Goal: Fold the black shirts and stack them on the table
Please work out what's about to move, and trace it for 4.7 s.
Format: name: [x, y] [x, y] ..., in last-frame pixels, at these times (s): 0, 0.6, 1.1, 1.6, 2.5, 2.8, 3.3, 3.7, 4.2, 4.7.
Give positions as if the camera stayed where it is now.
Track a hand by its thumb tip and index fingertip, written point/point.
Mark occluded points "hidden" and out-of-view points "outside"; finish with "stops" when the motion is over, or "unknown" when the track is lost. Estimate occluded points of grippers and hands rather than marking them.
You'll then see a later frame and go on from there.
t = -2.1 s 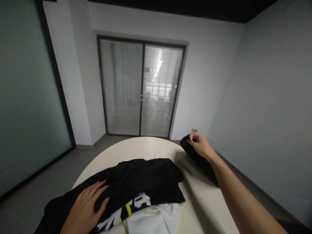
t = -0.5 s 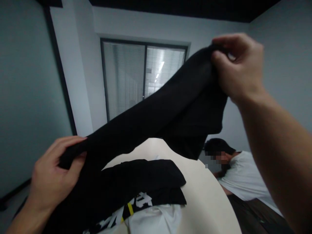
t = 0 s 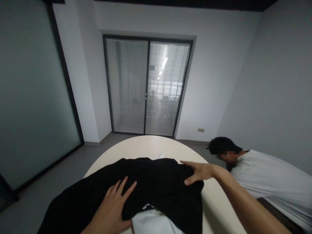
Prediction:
black shirt with pink lettering: [139, 182] [130, 167] [122, 171] [113, 159] [109, 157] [108, 161] stops
white shirt: [152, 223] [144, 192] [141, 189] [129, 170] [134, 152] [115, 175] stops
left hand: [129, 220]/[135, 183] [115, 189]/[126, 168] [126, 206]/[129, 170] [120, 175]/[123, 159] [131, 158]/[128, 146] [155, 170]/[155, 160] [156, 173]/[156, 163] stops
right hand: [188, 183]/[182, 162] [176, 162]/[169, 149] [160, 165]/[156, 151] [145, 170]/[143, 157] [167, 170]/[167, 164] [166, 171]/[168, 162] stops

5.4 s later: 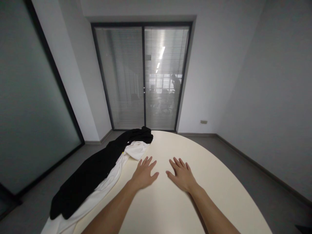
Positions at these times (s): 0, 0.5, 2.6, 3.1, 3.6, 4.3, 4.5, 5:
black shirt with pink lettering: [98, 166] [98, 166] [140, 188] [149, 187] [157, 184] [155, 181] [159, 178] [157, 181]

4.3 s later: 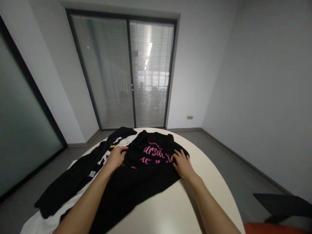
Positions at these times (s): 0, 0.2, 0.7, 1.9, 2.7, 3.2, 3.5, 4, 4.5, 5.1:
black shirt with pink lettering: [141, 174] [145, 171] [144, 174] [147, 177] [150, 182] stops
left hand: [125, 152]/[128, 149] [129, 154]/[127, 146] [121, 149]/[122, 143] [150, 194]/[153, 175] outside outside unknown
right hand: [176, 164]/[172, 161] [177, 158]/[173, 153] [166, 170]/[163, 169] [169, 167]/[172, 164] [179, 161]/[184, 152] [181, 164]/[187, 150] [176, 157]/[186, 149] [177, 154]/[185, 148] [160, 164]/[160, 164] [113, 218]/[108, 202]

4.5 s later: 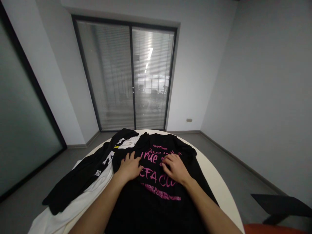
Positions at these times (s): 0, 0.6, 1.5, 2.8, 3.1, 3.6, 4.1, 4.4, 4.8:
left hand: [143, 167]/[142, 158] [132, 148]/[135, 153] [138, 155]/[139, 152] unknown
right hand: [163, 164]/[163, 164] [121, 215]/[115, 200] [144, 188]/[142, 180] [149, 176]/[148, 165] [150, 184]/[148, 167] [144, 183]/[146, 180] outside/[119, 227] outside outside/[133, 219]

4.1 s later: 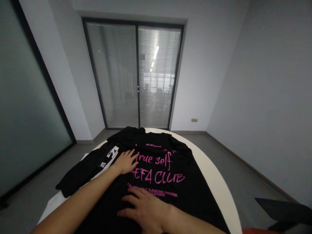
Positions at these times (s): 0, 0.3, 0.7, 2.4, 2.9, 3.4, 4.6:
black shirt with pink lettering: [154, 179] [153, 180] [153, 178] [153, 171] [154, 171] [154, 171] [152, 168]
left hand: [138, 162]/[139, 154] [144, 159]/[143, 155] [136, 155]/[137, 153] [149, 162]/[146, 155] stops
right hand: outside/[120, 212] outside/[110, 223] [132, 220]/[132, 207] [178, 143]/[182, 141] [195, 138]/[199, 137] [171, 145]/[173, 140] [150, 136]/[154, 137]

